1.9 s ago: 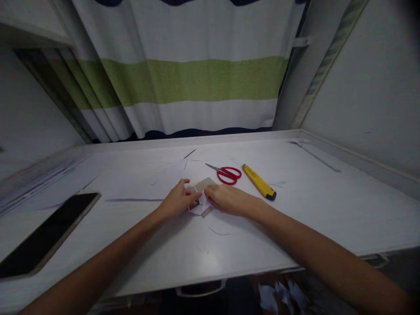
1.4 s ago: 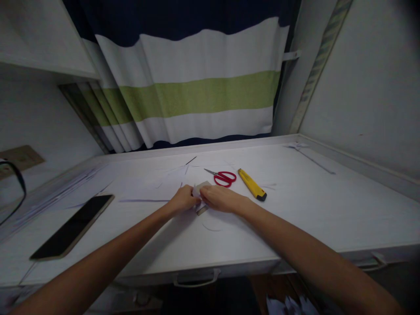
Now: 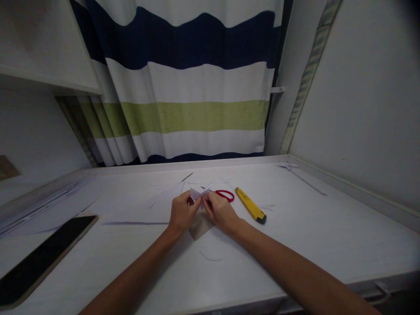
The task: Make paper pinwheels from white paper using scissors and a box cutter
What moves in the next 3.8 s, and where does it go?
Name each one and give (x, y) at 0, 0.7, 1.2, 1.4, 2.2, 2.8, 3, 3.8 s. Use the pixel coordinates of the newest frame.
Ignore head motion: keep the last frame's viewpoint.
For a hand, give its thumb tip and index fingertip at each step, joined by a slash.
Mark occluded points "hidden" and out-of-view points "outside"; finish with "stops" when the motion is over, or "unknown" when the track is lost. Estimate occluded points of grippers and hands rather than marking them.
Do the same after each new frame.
white paper pinwheel head: (199, 194) (197, 193) (198, 196) (199, 195) (200, 193) (212, 187) stops
left hand: (201, 198)/(199, 203) (198, 197)/(196, 201) (200, 199)/(198, 204) (201, 199)/(200, 204) (202, 198)/(204, 198) (77, 195)/(80, 193) (48, 208)/(45, 203) unknown
right hand: (205, 202)/(205, 205) (204, 202)/(203, 204) (204, 202)/(205, 205) (204, 202)/(205, 206) (206, 199)/(205, 199) (215, 191)/(216, 188) stops

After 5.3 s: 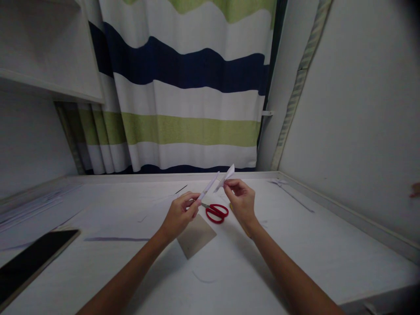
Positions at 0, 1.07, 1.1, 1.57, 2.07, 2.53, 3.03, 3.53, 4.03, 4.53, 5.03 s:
white paper pinwheel head: (227, 176) (225, 181) (225, 181) (193, 151) (213, 151) (269, 173) (267, 182) stops
rolled white paper stick: (205, 192) (202, 198) (202, 198) (186, 202) (221, 187) (281, 191) (279, 193) (279, 197) stops
creased white paper sheet: (131, 225) (131, 225) (131, 225) (131, 225) (131, 225) (131, 225) (131, 225) (131, 225) (142, 221) (114, 184) (157, 185)
left hand: (203, 203)/(205, 198) (201, 205)/(209, 198) (201, 205)/(208, 198) (192, 182)/(196, 178) (212, 183)/(212, 177) (196, 205)/(196, 204) (192, 211)/(196, 209) (177, 218)/(183, 208) (139, 225)/(145, 207) (122, 197)/(127, 185) (148, 183)/(137, 165)
right hand: (225, 186)/(226, 187) (224, 188)/(227, 189) (223, 188)/(227, 188) (209, 197)/(205, 204) (223, 204)/(224, 215) (283, 197)/(285, 199) (284, 200)/(286, 201) (271, 185)/(273, 186) (182, 222)/(180, 222) (162, 209)/(163, 208) (185, 189)/(184, 189)

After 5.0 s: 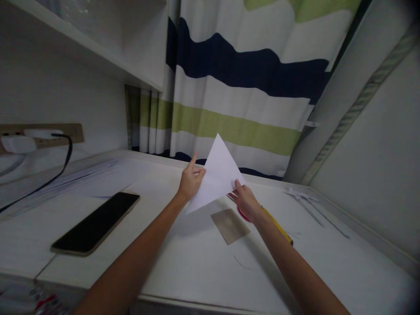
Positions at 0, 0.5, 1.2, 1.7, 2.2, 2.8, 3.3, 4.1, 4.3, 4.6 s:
creased white paper sheet: (217, 175) (231, 198) (235, 197) (247, 189) (245, 193) (248, 191) (242, 198) (224, 194) (232, 203) (237, 201)
left hand: (206, 171)/(196, 153) (220, 191)/(220, 194) (224, 200)/(213, 174) (230, 211)/(232, 193) (226, 201)/(231, 189) (229, 208)/(232, 196) unknown
right hand: (233, 184)/(228, 183) (242, 197)/(239, 195) (245, 194)/(242, 198) (247, 194)/(244, 184) (262, 190)/(257, 177) (261, 191)/(257, 177) (246, 200)/(239, 190) (252, 198)/(249, 185) (252, 197)/(246, 196) (253, 198)/(249, 199)

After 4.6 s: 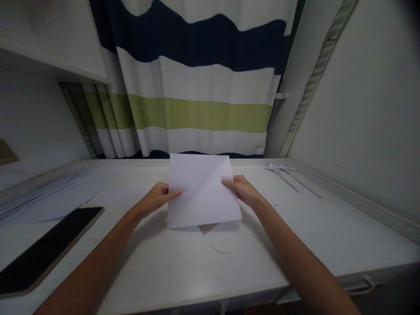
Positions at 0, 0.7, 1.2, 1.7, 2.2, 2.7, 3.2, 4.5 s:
creased white paper sheet: (202, 190) (203, 186) (199, 177) (180, 190) (183, 202) (191, 210) (194, 216) (192, 219)
left hand: (182, 192)/(182, 197) (170, 177)/(172, 170) (167, 178)/(166, 177) (163, 171)/(170, 172) (181, 180)/(183, 182) (193, 180)/(189, 162) (196, 178)/(197, 175) (193, 177)/(195, 181)
right hand: (222, 183)/(220, 185) (228, 182)/(223, 176) (223, 186)/(219, 174) (210, 204)/(196, 193) (210, 168)/(208, 154) (209, 179)/(209, 182) (211, 183)/(214, 185) (210, 183)/(214, 186)

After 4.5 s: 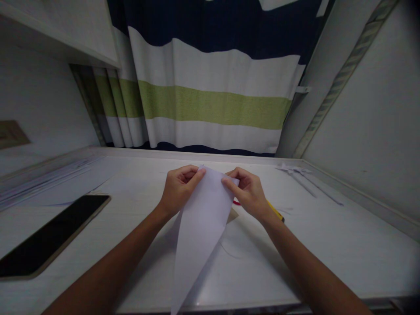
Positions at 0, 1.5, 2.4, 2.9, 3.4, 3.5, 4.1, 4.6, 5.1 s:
creased white paper sheet: (202, 219) (213, 196) (223, 194) (211, 183) (213, 200) (213, 202) (208, 188) (205, 184) (204, 185)
left hand: (206, 172)/(206, 177) (211, 206)/(212, 199) (233, 185)/(226, 191) (215, 167)/(217, 166) (220, 185)/(220, 186) (220, 187)/(221, 190) (212, 176)/(212, 177) (207, 172)/(208, 172) (205, 171)/(205, 171)
right hand: (224, 180)/(228, 184) (229, 152)/(224, 157) (234, 149)/(226, 154) (225, 161)/(222, 154) (236, 158)/(231, 165) (237, 160)/(233, 163) (222, 176)/(219, 179) (213, 191)/(212, 193) (213, 199)/(211, 198)

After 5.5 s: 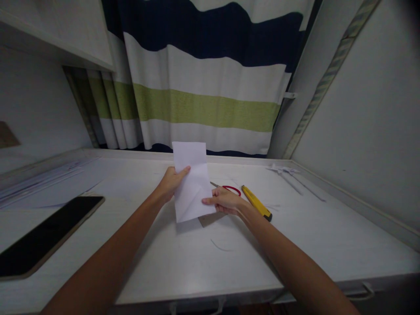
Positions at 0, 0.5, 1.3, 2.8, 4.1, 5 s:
creased white paper sheet: (192, 181) (188, 178) (196, 183) (186, 171) (192, 177) (193, 164)
left hand: (193, 168)/(193, 168) (185, 165)/(185, 164) (196, 170)/(195, 174) (178, 163)/(179, 165) (187, 165)/(187, 166) (176, 162)/(162, 150)
right hand: (204, 202)/(202, 201) (211, 214)/(200, 209) (200, 196)/(198, 190) (191, 201)/(188, 193) (210, 201)/(210, 201) (221, 171)/(218, 174)

